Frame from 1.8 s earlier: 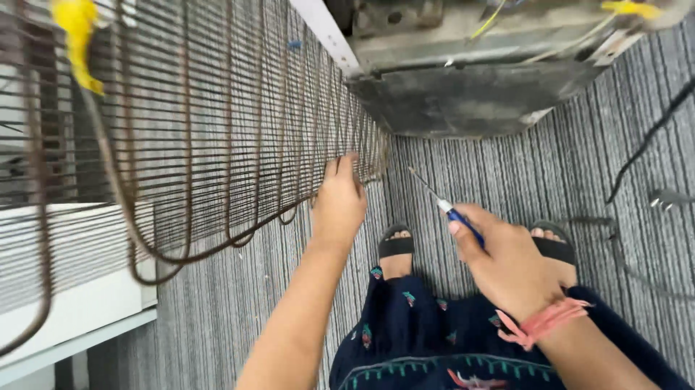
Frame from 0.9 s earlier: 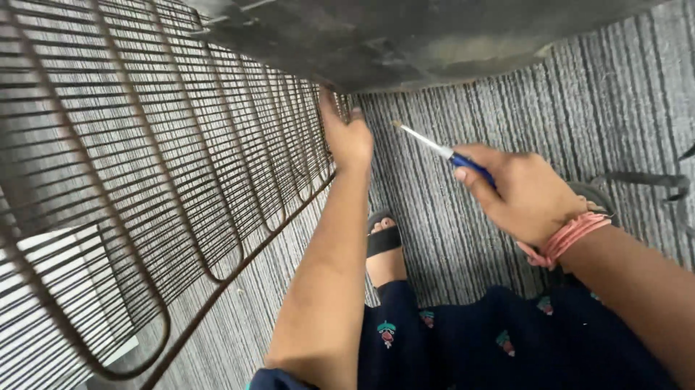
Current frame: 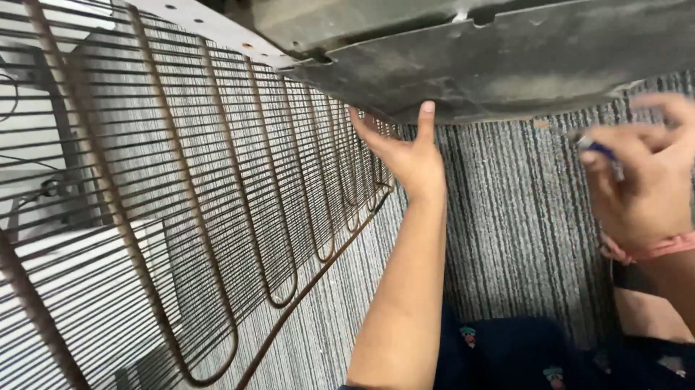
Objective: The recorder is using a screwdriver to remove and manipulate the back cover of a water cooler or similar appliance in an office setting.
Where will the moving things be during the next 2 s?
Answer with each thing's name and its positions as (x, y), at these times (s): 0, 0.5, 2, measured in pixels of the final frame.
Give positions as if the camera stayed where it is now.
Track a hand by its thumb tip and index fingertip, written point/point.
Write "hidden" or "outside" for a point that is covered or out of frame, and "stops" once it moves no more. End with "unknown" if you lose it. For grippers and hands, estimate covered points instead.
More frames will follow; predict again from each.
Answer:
blue-handled screwdriver: (592, 146) (614, 106) (661, 108)
dark gray cover panel: (489, 70) (493, 73) (483, 91)
left hand: (430, 104)/(350, 111) (415, 117)/(344, 112) (423, 144)/(361, 115)
right hand: (580, 151)/(587, 137) (617, 124)/(629, 116) (650, 137)/(645, 129)

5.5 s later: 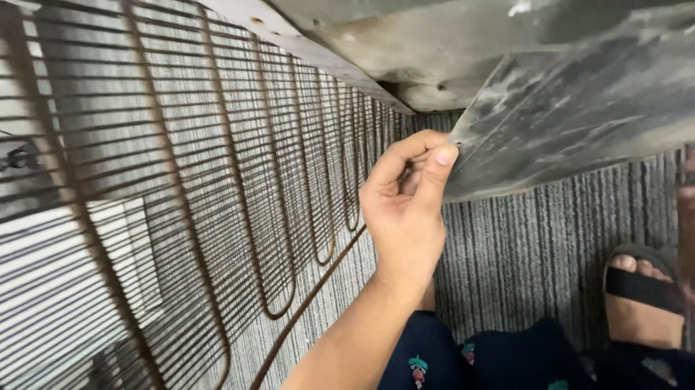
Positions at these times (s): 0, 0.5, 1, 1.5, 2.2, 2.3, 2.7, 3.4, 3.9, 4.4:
blue-handled screwdriver: hidden (512, 245) (515, 258) (517, 259) (491, 278) (488, 281) (492, 283) (491, 280) (506, 262) (499, 327)
dark gray cover panel: (576, 114) (609, 117) (613, 111) (607, 112) (565, 133) (561, 138) (556, 146) (561, 146) (514, 128) (574, 201)
left hand: (448, 151)/(445, 138) (467, 167)/(463, 148) (473, 168)/(466, 149) (466, 167)/(463, 146) (451, 192)/(449, 181) (449, 189)/(446, 176) (443, 186)/(430, 148) (443, 192)/(431, 168) (422, 195)/(413, 181) (445, 256)/(447, 242)

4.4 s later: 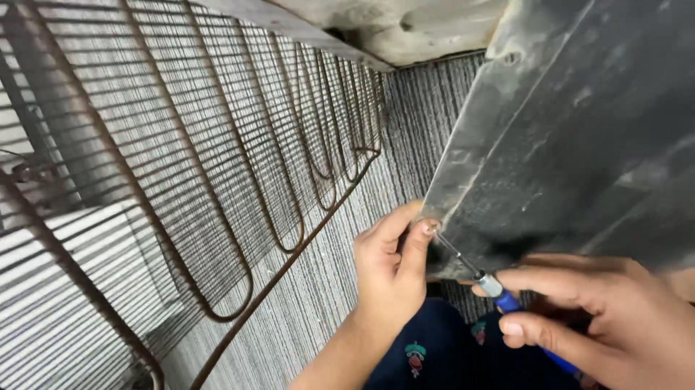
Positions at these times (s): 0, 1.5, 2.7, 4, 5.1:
blue-handled screwdriver: (494, 289) (506, 281) hidden hidden hidden
dark gray cover panel: (581, 141) (525, 103) outside hidden outside
left hand: (431, 218)/(434, 202) (412, 214)/(408, 213) (684, 363)/(656, 305) (555, 230)/(440, 161) outside
right hand: (508, 327)/(487, 280) (518, 311)/(498, 274) unknown

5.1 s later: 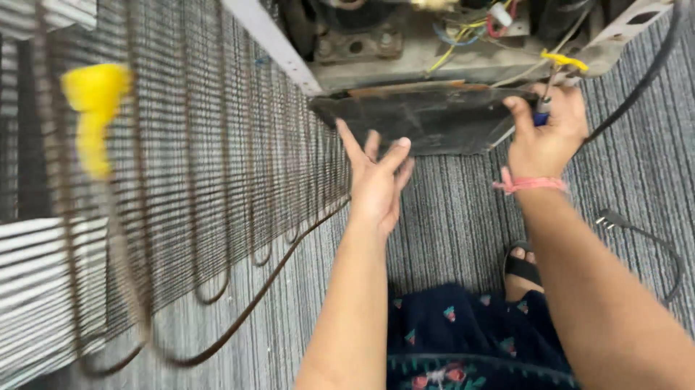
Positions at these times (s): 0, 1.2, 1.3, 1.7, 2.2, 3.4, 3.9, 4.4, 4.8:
blue-handled screwdriver: (543, 106) (549, 148) (547, 146) (537, 139) (553, 131) (551, 141) (542, 142) (546, 142) (560, 156)
dark gray cover panel: (424, 119) (427, 110) (430, 105) (444, 107) (452, 103) (515, 127) (502, 126) (495, 127) (510, 127)
left hand: (401, 149)/(338, 129) (375, 103)/(291, 115) (379, 101)/(293, 113) (405, 104)/(310, 103) (396, 105)/(318, 96) (506, 83)/(463, 75) (494, 96)/(454, 79) (480, 101)/(437, 84) (476, 101)/(440, 88)
right hand: (508, 106)/(528, 99) (529, 141)/(538, 135) (527, 145)/(537, 135) (515, 139)/(523, 136) (524, 130)/(534, 129) (537, 138)/(547, 139) (526, 140)/(536, 138) (527, 141)/(539, 137) (544, 140)/(577, 108)

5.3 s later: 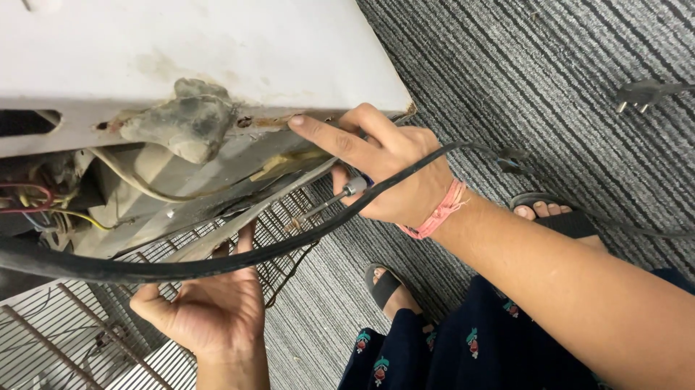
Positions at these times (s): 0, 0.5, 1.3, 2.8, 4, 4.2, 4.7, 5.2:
blue-handled screwdriver: (355, 186) (378, 170) (404, 153) (385, 134) (380, 121) (387, 116) (387, 126) (378, 127)
dark gray cover panel: (258, 211) (279, 208) (292, 208) (254, 191) (258, 200) (257, 201) (231, 203) (261, 203)
left hand: (148, 269)/(182, 213) (155, 272)/(188, 221) (165, 265)/(192, 215) (113, 262)/(193, 242) (148, 258)/(193, 245) (140, 263)/(187, 246) (100, 273)/(149, 261) (126, 284)/(156, 269)
right hand: (340, 160)/(294, 119) (393, 157)/(360, 120) (413, 144)/(366, 113) (345, 143)/(354, 128) (336, 128)/(356, 103) (342, 125)/(351, 102) (330, 133)/(335, 124) (360, 130)/(361, 124)

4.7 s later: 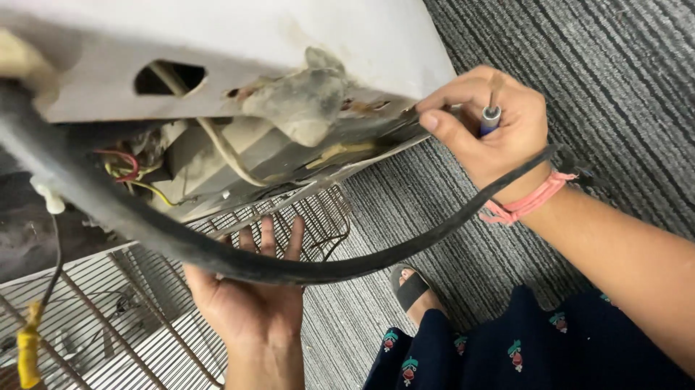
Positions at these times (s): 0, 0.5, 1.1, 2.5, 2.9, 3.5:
blue-handled screwdriver: (491, 115) (478, 116) (459, 151) (489, 141) (488, 141) (479, 149)
dark gray cover panel: (315, 186) (343, 189) (368, 207) hidden hidden (376, 207)
left hand: (188, 245)/(226, 238) (206, 258)/(232, 247) (238, 283)/(243, 263) unknown
right hand: (425, 120)/(430, 110) (458, 118)/(458, 112) (469, 152)/(446, 139) (496, 147)/(485, 127) (496, 149)/(484, 128) (493, 148)/(463, 146)

